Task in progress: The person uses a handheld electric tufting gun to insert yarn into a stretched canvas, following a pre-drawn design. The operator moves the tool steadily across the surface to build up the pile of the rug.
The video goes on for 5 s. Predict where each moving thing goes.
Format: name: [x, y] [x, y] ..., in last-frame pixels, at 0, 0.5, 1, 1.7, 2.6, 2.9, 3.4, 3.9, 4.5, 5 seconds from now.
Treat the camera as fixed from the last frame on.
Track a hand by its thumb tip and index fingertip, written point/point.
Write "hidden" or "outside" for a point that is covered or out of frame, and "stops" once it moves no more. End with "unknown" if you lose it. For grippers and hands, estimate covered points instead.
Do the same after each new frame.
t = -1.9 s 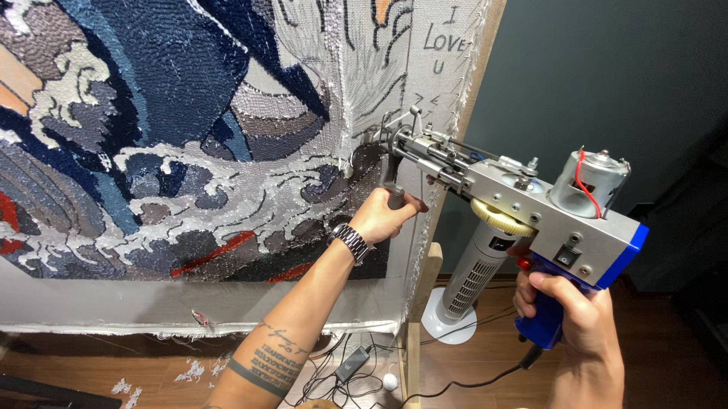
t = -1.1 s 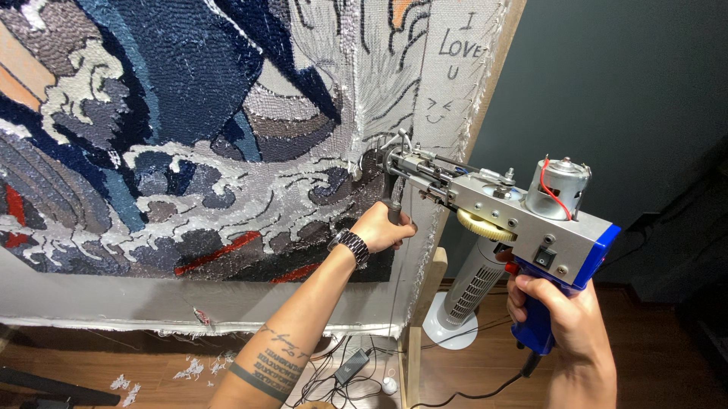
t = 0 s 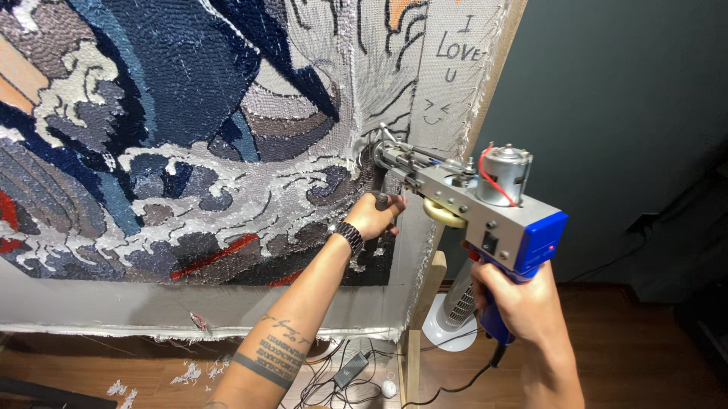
silver and blue tufting gun: [472, 209] [485, 208] [486, 204] [495, 205] [535, 226] [528, 224] [512, 217] [505, 209] [478, 206] [485, 200]
left hand: [408, 200]/[405, 209] [389, 205]/[395, 197] [384, 205]/[391, 195] [401, 193]/[399, 184] [424, 211]/[433, 219] [420, 215]/[429, 224] [421, 212]/[420, 219] [419, 206]/[418, 211] [406, 198]/[411, 199] [393, 204]/[406, 195]
right hand: [478, 269]/[471, 262] [479, 255]/[470, 247] [480, 256]/[471, 254] [484, 252]/[482, 263] [532, 284]/[528, 271] [526, 281]/[524, 270] [512, 273]/[501, 267] [503, 263]/[491, 256] [479, 259]/[472, 251] [485, 256]/[478, 253]

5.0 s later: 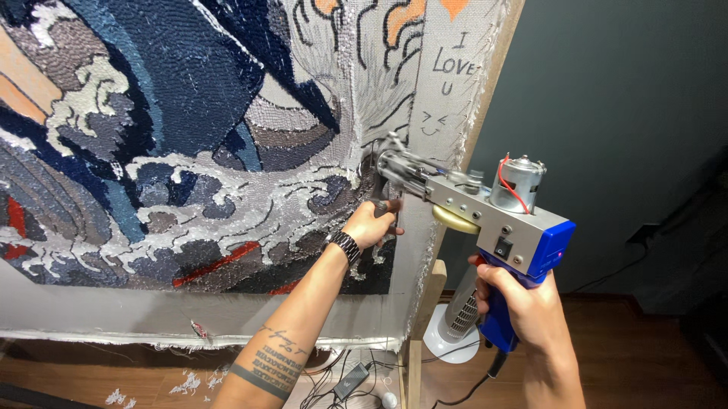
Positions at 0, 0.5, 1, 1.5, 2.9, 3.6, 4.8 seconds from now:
silver and blue tufting gun: [482, 211] [488, 209] [506, 220] [540, 235] [488, 209] [491, 209] [546, 230]
left hand: [392, 215]/[405, 205] [396, 203]/[403, 204] [416, 207]/[423, 211] [430, 228]/[432, 239] [411, 211]/[408, 217] [403, 207]/[404, 193] [431, 217]/[439, 226]
right hand: [481, 267]/[474, 264] [484, 264]/[478, 259] [505, 277]/[500, 264] [541, 296]/[539, 266] [489, 266]/[478, 256] [489, 266]/[479, 261] [546, 292]/[527, 276]

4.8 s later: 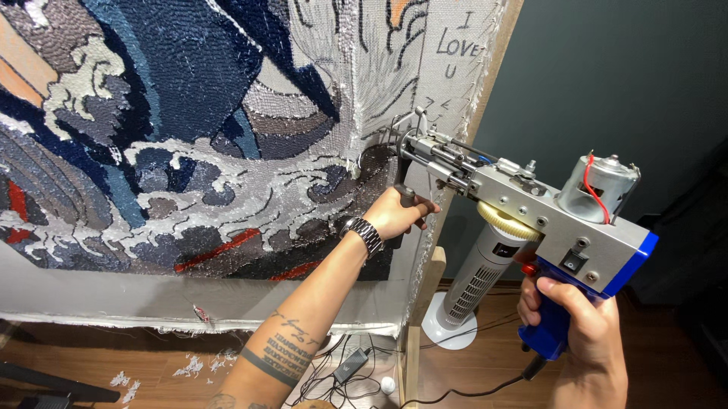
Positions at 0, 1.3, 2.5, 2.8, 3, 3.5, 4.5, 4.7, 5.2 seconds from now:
silver and blue tufting gun: [546, 218] [514, 204] [498, 198] [501, 195] [506, 198] [540, 214] [515, 205] [500, 199] [494, 202]
left hand: [431, 204]/[438, 214] [422, 208]/[420, 214] [410, 189]/[415, 182] [411, 185]/[417, 186] [415, 182]/[419, 177] [427, 205]/[436, 212] [423, 209]/[422, 217] [420, 203]/[419, 211] [410, 193]/[410, 196]
right hand: [543, 280]/[525, 264] [515, 263]/[499, 252] [490, 245]/[493, 253] [491, 241]/[493, 245] [497, 241]/[490, 241] [536, 265]/[525, 256] [509, 254]/[512, 258] [495, 247]/[495, 251] [488, 248]/[479, 244]

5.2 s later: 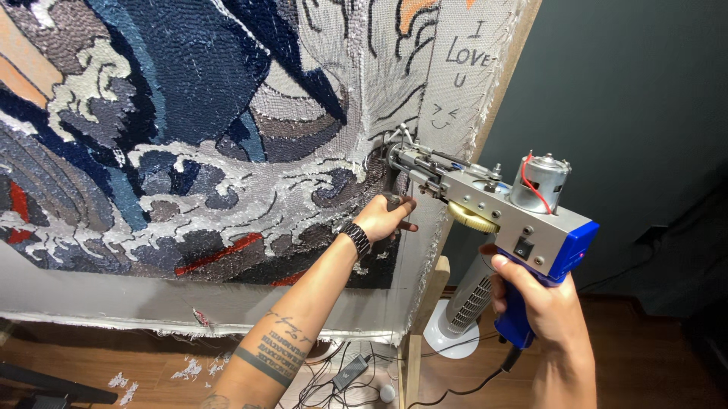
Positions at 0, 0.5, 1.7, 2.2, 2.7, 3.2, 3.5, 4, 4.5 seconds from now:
silver and blue tufting gun: [502, 212] [506, 206] [568, 228] [541, 226] [531, 216] [510, 203] [498, 208] [506, 204] [514, 204]
left hand: [416, 201]/[415, 203] [411, 199]/[414, 197] [437, 212]/[446, 223] [422, 234]/[421, 239] [423, 227]/[420, 231] [418, 207]/[426, 204] [411, 205]/[420, 191] [402, 209]/[412, 194] [403, 209]/[412, 195]
right hand: [496, 260]/[486, 255] [499, 257]/[491, 259] [564, 282]/[556, 281] [542, 280]/[541, 265] [530, 268]/[528, 268] [506, 253]/[509, 255] [497, 257]/[490, 247] [504, 253]/[497, 254] [510, 253]/[498, 257]

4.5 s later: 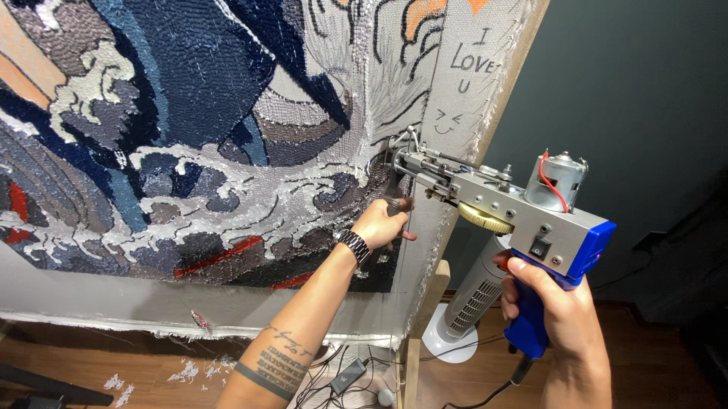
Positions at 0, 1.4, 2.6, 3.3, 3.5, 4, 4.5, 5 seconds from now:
silver and blue tufting gun: [516, 212] [555, 243] [535, 229] [510, 220] [514, 216] [518, 206] [539, 226] [579, 248]
left hand: [404, 215]/[413, 201] [441, 219]/[447, 225] [418, 213]/[414, 226] [408, 207]/[401, 221] [407, 206]/[396, 225] [406, 196]/[388, 217] [433, 202]/[441, 210] [441, 225]/[449, 232]
right hand: [513, 263]/[501, 266] [547, 293]/[550, 287] [525, 277]/[530, 273] [502, 269]/[502, 261] [507, 266]/[505, 262] [510, 255]/[509, 257] [532, 277]/[527, 275] [573, 306]/[567, 285]

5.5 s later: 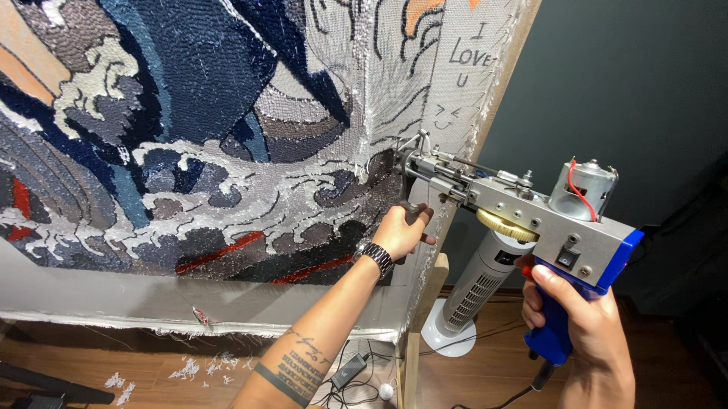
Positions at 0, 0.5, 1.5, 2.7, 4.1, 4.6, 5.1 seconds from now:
silver and blue tufting gun: [541, 219] [549, 225] [513, 206] [522, 202] [582, 246] [562, 239] [536, 219]
left hand: [429, 210]/[429, 209] [431, 213]/[434, 213] [420, 199]/[424, 195] [415, 190]/[418, 192] [437, 213]/[432, 229] [428, 220]/[421, 236] [424, 213]/[424, 223]
right hand: [538, 269]/[538, 257] [543, 273]/[538, 273] [505, 251]/[504, 255] [511, 247]/[500, 254] [578, 302]/[550, 274] [557, 291]/[548, 274] [533, 270]/[529, 250]

